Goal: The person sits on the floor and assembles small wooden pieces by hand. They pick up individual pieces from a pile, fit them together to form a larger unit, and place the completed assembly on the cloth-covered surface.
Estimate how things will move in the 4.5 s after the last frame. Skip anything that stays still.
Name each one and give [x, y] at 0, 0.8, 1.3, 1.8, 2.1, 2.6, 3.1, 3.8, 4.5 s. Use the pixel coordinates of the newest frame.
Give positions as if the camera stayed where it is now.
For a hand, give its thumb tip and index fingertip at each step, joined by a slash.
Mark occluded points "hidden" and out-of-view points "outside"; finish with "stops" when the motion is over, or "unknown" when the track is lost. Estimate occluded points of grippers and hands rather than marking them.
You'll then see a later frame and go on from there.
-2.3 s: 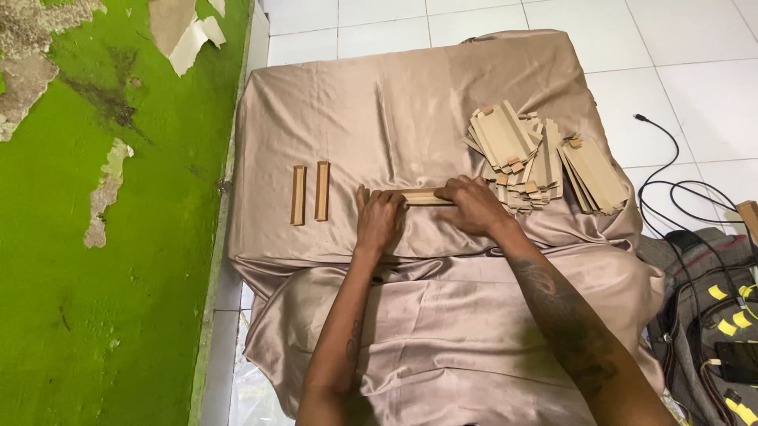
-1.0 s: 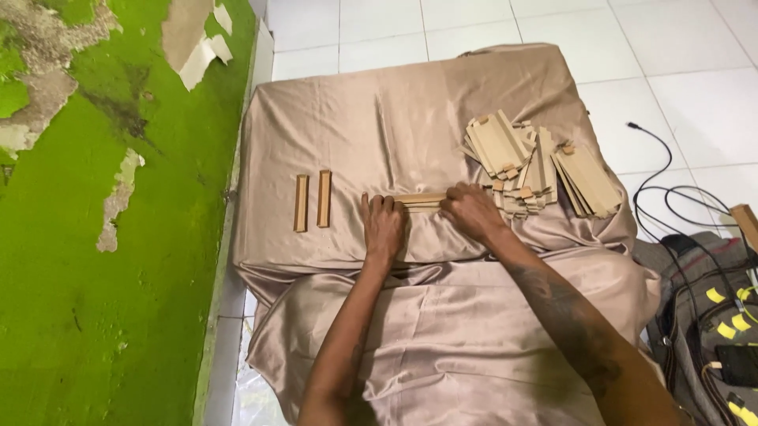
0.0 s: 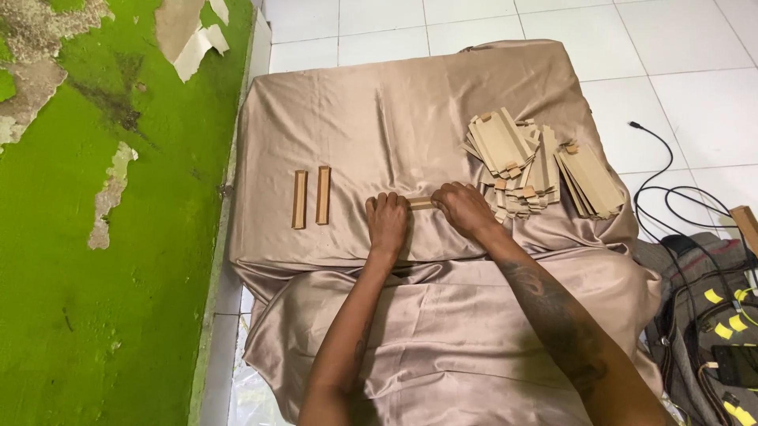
brown cardboard tray blank: [420, 204] [421, 205] [419, 203] [424, 203] [423, 209] [425, 208] [424, 218] [429, 217] [432, 219]
left hand: [404, 206]/[404, 205] [402, 201]/[399, 197] [408, 209]/[405, 198] [410, 209]/[415, 198] [414, 219]/[413, 217] [420, 224]/[413, 209] [414, 208]/[404, 201] [418, 198]/[413, 193] [420, 208]/[406, 192]
right hand: [435, 206]/[437, 207] [435, 201]/[432, 197] [434, 204]/[432, 201] [440, 206]/[438, 202] [445, 210]/[444, 211] [432, 218]/[436, 206] [423, 207]/[418, 186] [428, 195]/[422, 192] [435, 207]/[432, 179]

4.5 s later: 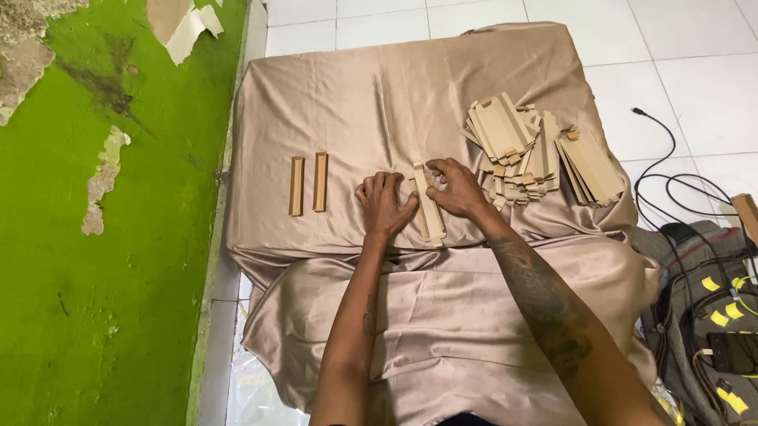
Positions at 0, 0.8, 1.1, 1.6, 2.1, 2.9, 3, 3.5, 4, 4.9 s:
left hand: [415, 196]/[402, 180] [424, 208]/[424, 185] [429, 210]/[416, 194] [416, 210]/[414, 185] [429, 260]/[418, 194] [424, 240]/[419, 190] [427, 229]/[418, 185] [399, 193]/[403, 181] [396, 205]/[396, 203] [397, 209]/[401, 202]
right hand: [430, 195]/[428, 167] [431, 189]/[433, 173] [440, 186]/[433, 168] [436, 190]/[430, 183] [444, 262]/[425, 196] [441, 239]/[422, 195] [438, 233]/[424, 193] [445, 187]/[444, 187] [456, 209]/[453, 206] [457, 204]/[455, 198]

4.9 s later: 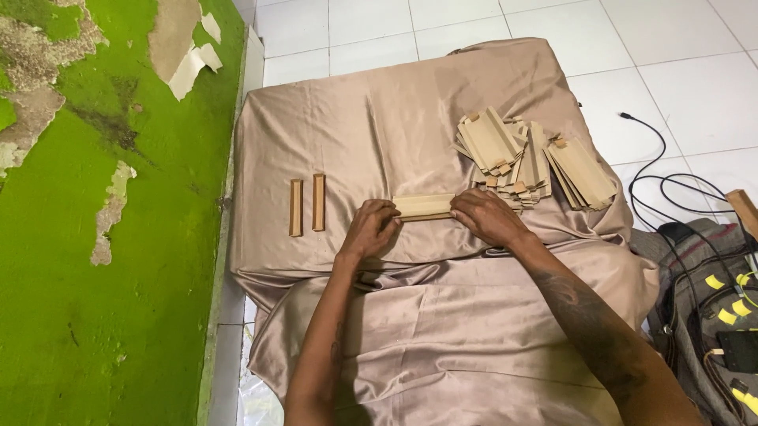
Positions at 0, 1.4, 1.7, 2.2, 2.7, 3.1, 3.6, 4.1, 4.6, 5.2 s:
left hand: [395, 224]/[399, 216] [426, 232]/[411, 223] [411, 209]/[404, 206] [401, 213]/[401, 208] [406, 219]/[397, 214] [407, 208]/[406, 208] [411, 210]/[413, 209] [418, 224]/[419, 214] [413, 216]/[415, 213] [433, 221]/[434, 207]
right hand: [453, 215]/[451, 209] [440, 243]/[443, 223] [446, 206]/[446, 188] [452, 202]/[450, 200] [457, 217]/[452, 215] [442, 212]/[442, 209] [439, 213]/[437, 208] [437, 213]/[436, 212] [441, 214]/[441, 211] [438, 228]/[439, 221]

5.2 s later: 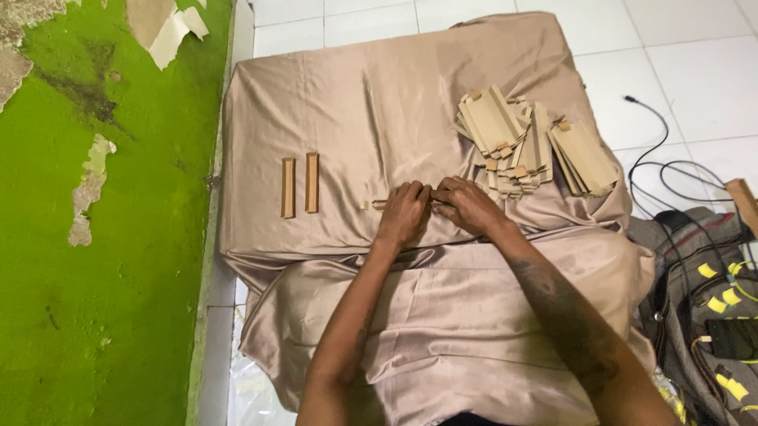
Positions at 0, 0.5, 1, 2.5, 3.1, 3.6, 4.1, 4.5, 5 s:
left hand: [429, 205]/[430, 190] [423, 201]/[422, 186] [422, 201]/[421, 189] [412, 191]/[403, 188] [426, 207]/[423, 187] [421, 201]/[416, 192] stops
right hand: [435, 212]/[436, 205] [450, 203]/[445, 198] [450, 200]/[460, 183] [424, 186]/[421, 175] [444, 210]/[437, 199] [449, 201]/[447, 197] [450, 198]/[450, 174] [440, 192]/[453, 173] [439, 194]/[445, 174]

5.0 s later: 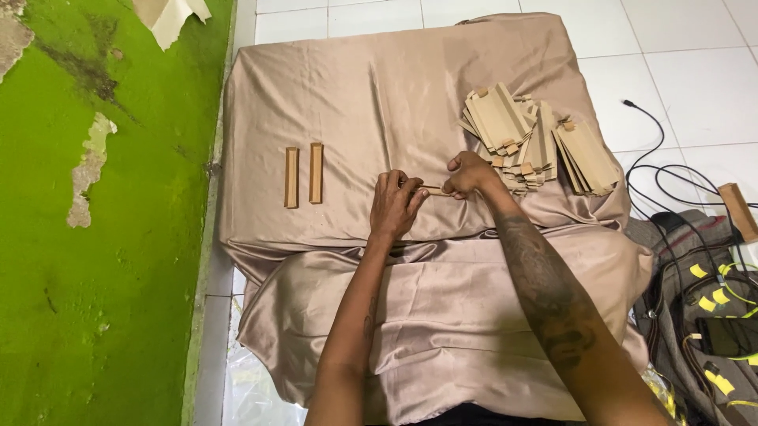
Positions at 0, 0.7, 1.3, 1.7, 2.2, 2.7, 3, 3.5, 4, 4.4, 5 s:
brown cardboard tray blank: [425, 189] [421, 189] [417, 189] [417, 192] [416, 195] [415, 193] [311, 156] [296, 170] stops
brown cardboard tray blank: [496, 117] [496, 117] [496, 117] [496, 117] [496, 117] [496, 117] [496, 117] [496, 117] [501, 114] [504, 128] [419, 181]
left hand: [428, 192]/[421, 184] [430, 198]/[422, 179] [398, 201]/[396, 188] [402, 201]/[403, 191] [408, 202]/[409, 195] [395, 200]/[393, 196] [306, 180]/[300, 180] [301, 192]/[286, 191] [380, 173]/[373, 163] [399, 181]/[394, 174] [415, 200]/[418, 193]
right hand: [444, 189]/[450, 170] [436, 195]/[443, 180] [453, 200]/[446, 177] [439, 195]/[437, 187] [422, 201]/[421, 192] [435, 199]/[433, 185] [445, 205]/[445, 178] [445, 202]/[445, 184] [486, 155]/[501, 128] [500, 157]/[509, 156] [438, 202]/[438, 195]

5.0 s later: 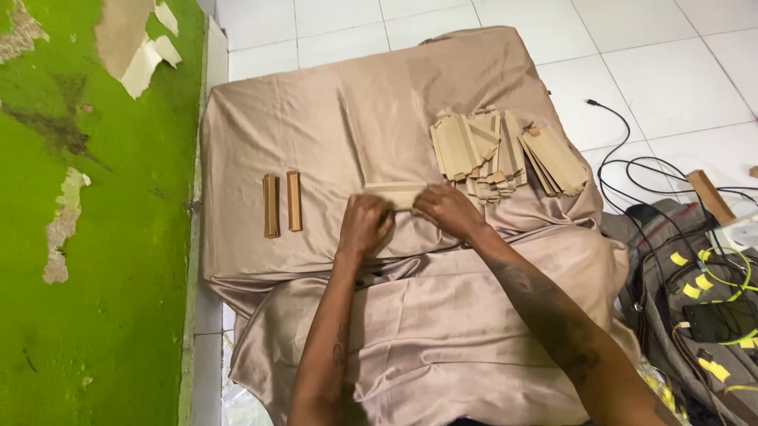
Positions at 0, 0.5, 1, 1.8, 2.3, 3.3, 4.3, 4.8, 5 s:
left hand: [392, 216]/[394, 208] [372, 215]/[371, 213] [375, 216]/[374, 211] [390, 209]/[389, 209] [387, 209]/[384, 209] [386, 218]/[385, 211] [368, 208]/[375, 207] [386, 215]/[387, 211] [399, 234]/[385, 211]
right hand: [415, 215]/[414, 208] [423, 207]/[422, 206] [432, 204]/[434, 202] [414, 211]/[413, 210] [427, 208]/[423, 205] [414, 215]/[415, 212] [424, 208]/[425, 207] [412, 208]/[412, 210] [413, 221]/[410, 210]

